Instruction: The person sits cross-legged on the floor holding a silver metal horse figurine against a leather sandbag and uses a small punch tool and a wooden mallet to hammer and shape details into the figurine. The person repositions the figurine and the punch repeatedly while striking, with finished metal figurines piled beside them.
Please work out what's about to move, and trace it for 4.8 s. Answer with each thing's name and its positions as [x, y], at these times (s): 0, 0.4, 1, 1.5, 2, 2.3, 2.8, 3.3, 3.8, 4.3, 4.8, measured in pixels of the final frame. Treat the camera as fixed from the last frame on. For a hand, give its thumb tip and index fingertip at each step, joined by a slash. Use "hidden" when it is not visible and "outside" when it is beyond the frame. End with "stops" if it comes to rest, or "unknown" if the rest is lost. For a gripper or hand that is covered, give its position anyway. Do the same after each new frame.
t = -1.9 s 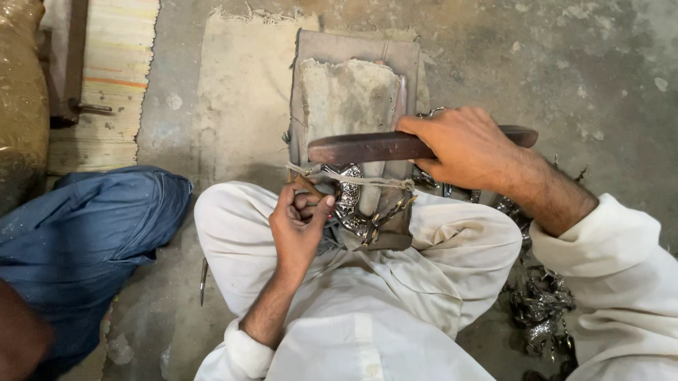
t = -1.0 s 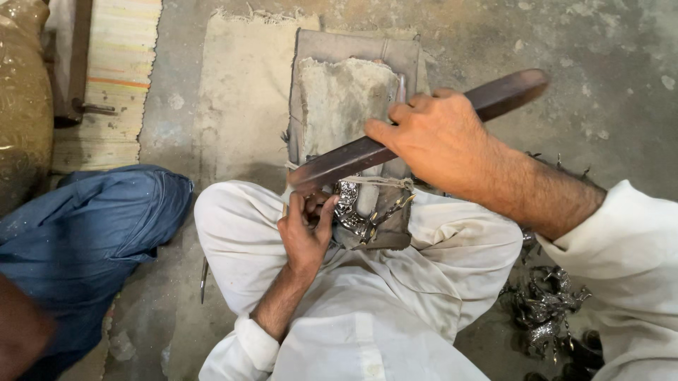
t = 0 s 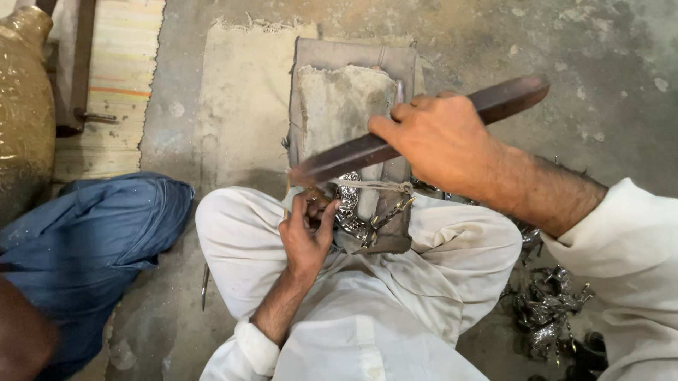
dark wooden mallet stick: [420, 130] [425, 130] [446, 129] [419, 196] [404, 161] [420, 143] [434, 184] [423, 222] [434, 223] [438, 226] [447, 219]
small orange-brown punch tool: [317, 195] [316, 194] [312, 197] [316, 179] [312, 188] [313, 191] [346, 188] [365, 200] stops
left hand: [336, 203]/[319, 193] [337, 203]/[319, 193] [326, 200]/[309, 192] [329, 194]/[316, 175] [328, 199]/[310, 186] [330, 200]/[311, 191] [347, 203]/[350, 175] [352, 213]/[373, 189] [353, 213]/[370, 191] stops
right hand: [409, 144]/[388, 127] [411, 145]/[393, 130] [415, 147]/[401, 134] [412, 217]/[421, 196] [403, 174]/[398, 145] [397, 150]/[384, 138] [422, 208]/[418, 189] [413, 242]/[424, 228] [430, 234]/[439, 207] [434, 234]/[441, 209] [432, 230]/[444, 212]

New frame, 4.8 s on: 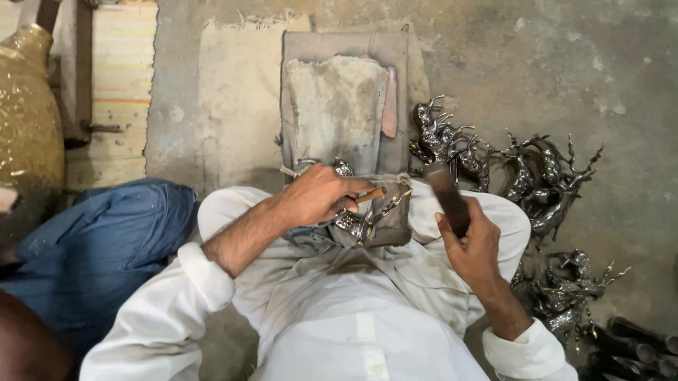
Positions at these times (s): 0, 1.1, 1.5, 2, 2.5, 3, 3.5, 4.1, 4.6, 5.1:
dark wooden mallet stick: [453, 207] [436, 215] [431, 215] [447, 212] [453, 202] [443, 213] [460, 201] [441, 225] [415, 200] [434, 191]
small orange-brown punch tool: [369, 196] [368, 187] [368, 190] [369, 192] [371, 190] [370, 194] [370, 195] [366, 197] [314, 165] [340, 142]
silver metal animal figurine: [349, 219] [349, 219] [349, 219] [349, 219] [349, 219] [349, 219] [349, 219] [349, 219] [339, 207] [345, 187]
left hand: [354, 208]/[370, 188] [358, 203]/[370, 180] [355, 204]/[372, 181] [356, 205]/[370, 182] [353, 205]/[372, 183] [353, 207]/[370, 186] [352, 210]/[370, 189] [353, 209]/[370, 191] [333, 176]/[320, 161] [347, 164]/[342, 140]
right hand: [439, 220]/[450, 200] [427, 234]/[437, 215] [422, 234]/[433, 216] [439, 219]/[446, 195] [437, 217]/[446, 199] [436, 219]/[445, 201] [444, 218]/[454, 197] [435, 240]/[439, 216] [390, 205]/[396, 202] [410, 197]/[414, 181]

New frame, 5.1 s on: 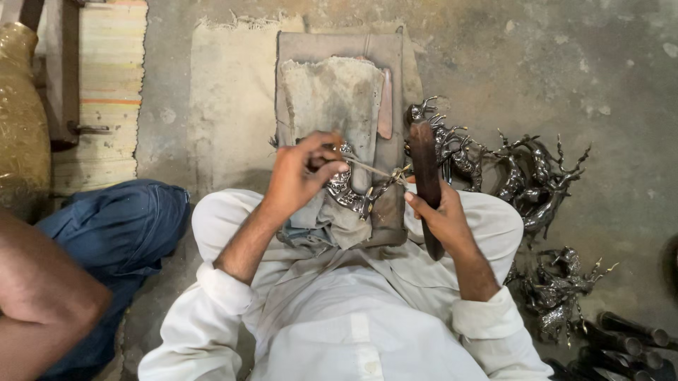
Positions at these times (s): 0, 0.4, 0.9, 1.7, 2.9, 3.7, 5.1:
dark wooden mallet stick: [428, 190] [447, 186] [450, 182] [454, 186] [453, 186] [427, 194] [461, 174]
small orange-brown punch tool: [335, 143] [361, 165] [364, 168] [362, 172] [356, 173] [350, 167] [354, 174]
left hand: [342, 165]/[337, 141] [354, 180]/[362, 158] [352, 179]/[362, 160] [336, 180]/[364, 163] [334, 185]/[359, 167] [353, 184]/[353, 156] [354, 187]/[352, 167]
right hand: [405, 197]/[408, 181] [430, 190]/[447, 176] [447, 193]/[453, 165] [452, 196]/[456, 171] [449, 196]/[450, 170] [418, 210]/[429, 188] [451, 182]/[453, 153]

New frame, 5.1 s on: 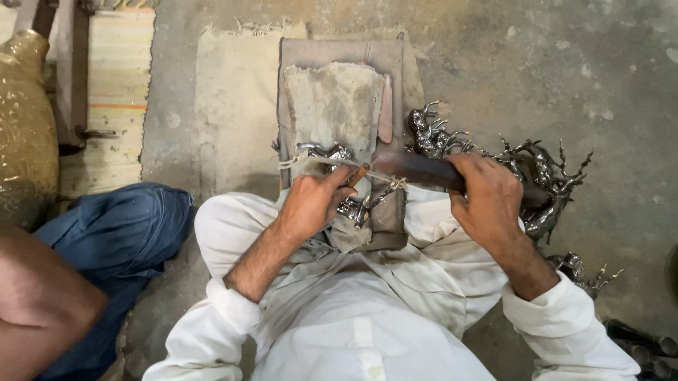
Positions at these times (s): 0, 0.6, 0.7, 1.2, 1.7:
small orange-brown punch tool: [356, 178] [356, 182] [356, 184] [357, 187] [313, 185]
left hand: [355, 191]/[353, 172] [351, 196]/[354, 177] [350, 196]/[354, 175] [345, 199]/[354, 178] [326, 197]/[320, 180]
right hand: [453, 186]/[454, 158] [450, 182]/[462, 163] [451, 191]/[454, 170] [449, 193]/[453, 169] [438, 197]/[445, 181]

